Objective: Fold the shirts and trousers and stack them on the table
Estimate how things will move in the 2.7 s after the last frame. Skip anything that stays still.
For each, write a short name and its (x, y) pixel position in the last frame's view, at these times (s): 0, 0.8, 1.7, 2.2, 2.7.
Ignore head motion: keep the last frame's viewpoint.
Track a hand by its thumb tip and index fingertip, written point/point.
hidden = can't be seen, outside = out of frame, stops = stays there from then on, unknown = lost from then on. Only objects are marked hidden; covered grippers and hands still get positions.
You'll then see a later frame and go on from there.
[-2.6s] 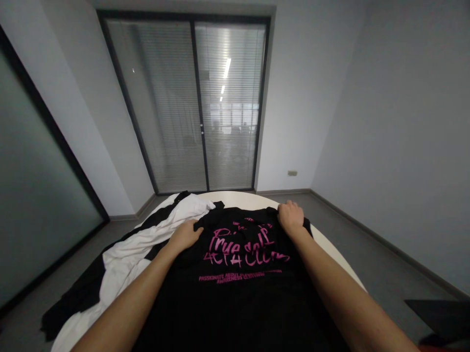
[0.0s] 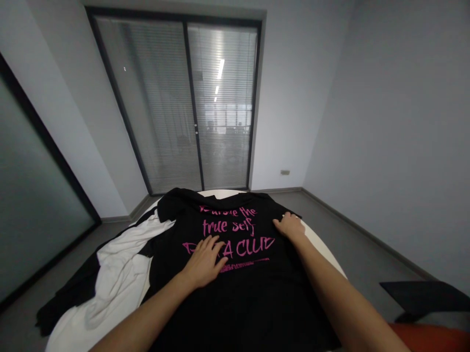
left hand: (227, 257)/(226, 244) (221, 257)/(223, 248) outside/(251, 348) outside (219, 288)/(231, 286)
right hand: (275, 219)/(284, 217) (280, 224)/(277, 208) (264, 222)/(266, 217) (271, 220)/(273, 219) (289, 225)/(291, 226)

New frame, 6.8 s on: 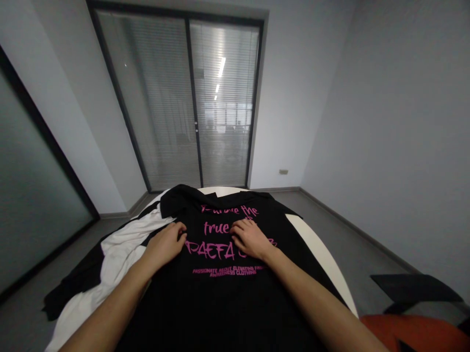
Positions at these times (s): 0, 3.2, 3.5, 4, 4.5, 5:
black T-shirt with pink lettering: (232, 270) (232, 265) (232, 265) (231, 266) (228, 259) (225, 251)
left hand: (186, 235)/(187, 232) (204, 223)/(200, 217) (203, 225)/(201, 217) (219, 224)/(212, 216) (222, 226)/(216, 215) (221, 225)/(216, 214)
right hand: (233, 238)/(231, 235) (176, 344)/(177, 336) (204, 258)/(208, 259) (235, 217)/(236, 213) (231, 200)/(230, 198) (227, 191)/(227, 191)

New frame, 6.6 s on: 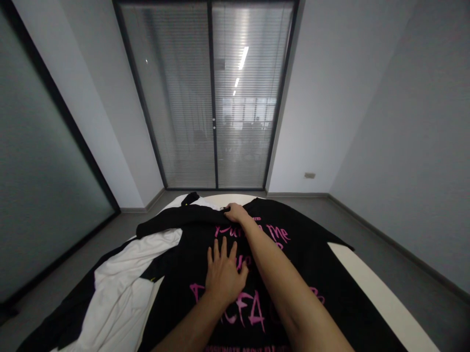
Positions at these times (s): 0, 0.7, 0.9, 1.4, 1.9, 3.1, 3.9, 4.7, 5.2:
black T-shirt with pink lettering: (250, 303) (249, 306) (251, 311) (260, 324) (262, 342) outside outside (256, 339) (253, 335)
left hand: (244, 263)/(235, 242) (244, 263)/(235, 242) (247, 266)/(239, 244) (247, 269)/(236, 247) (201, 268)/(196, 255) (155, 318)/(157, 289) (182, 269)/(174, 243) (163, 208)/(160, 213) (153, 196)/(147, 191)
right hand: (226, 212)/(226, 207) (236, 211)/(240, 207) (237, 222)/(241, 213) (283, 233)/(280, 228) (339, 266)/(347, 263) (414, 336)/(401, 324) (311, 300)/(307, 274) (241, 257)/(244, 247) (241, 255)/(242, 245)

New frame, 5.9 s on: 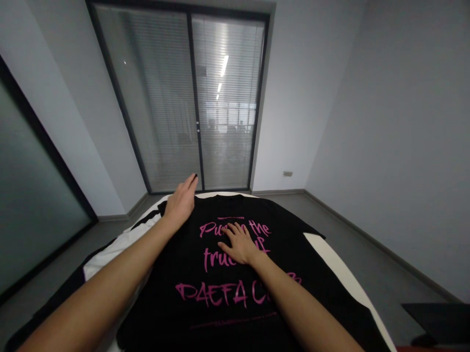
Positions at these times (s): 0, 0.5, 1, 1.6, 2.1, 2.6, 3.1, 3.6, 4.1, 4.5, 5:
black T-shirt with pink lettering: (234, 293) (235, 296) (234, 296) (233, 296) (232, 295) (231, 295) (232, 298) (238, 312) stops
left hand: (190, 195)/(199, 178) (198, 236)/(206, 220) (168, 240)/(176, 221) (164, 234)/(165, 226) (164, 235)/(164, 228) (162, 236)/(164, 229) (167, 235)/(168, 234) (170, 238)/(170, 235) stops
right hand: (219, 243)/(222, 229) (219, 244)/(222, 229) (220, 244)/(222, 230) (220, 242)/(221, 230) (210, 220)/(211, 215) (213, 219)/(213, 213) (208, 247)/(211, 237) outside outside outside outside

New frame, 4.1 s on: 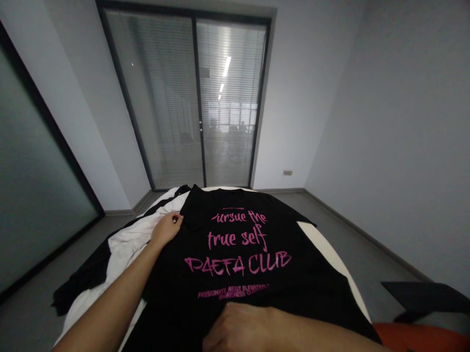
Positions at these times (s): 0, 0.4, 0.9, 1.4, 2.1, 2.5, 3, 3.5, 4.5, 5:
left hand: (182, 216)/(181, 219) (182, 217)/(182, 221) (180, 218)/(182, 219) (183, 221)/(182, 219) outside/(296, 323) outside outside (303, 332)/(326, 332) unknown
right hand: outside outside outside outside (275, 223)/(273, 222) (283, 226)/(281, 225) (286, 227)/(284, 225) (292, 225)/(291, 226) (294, 227)/(293, 221) (295, 225)/(295, 222)

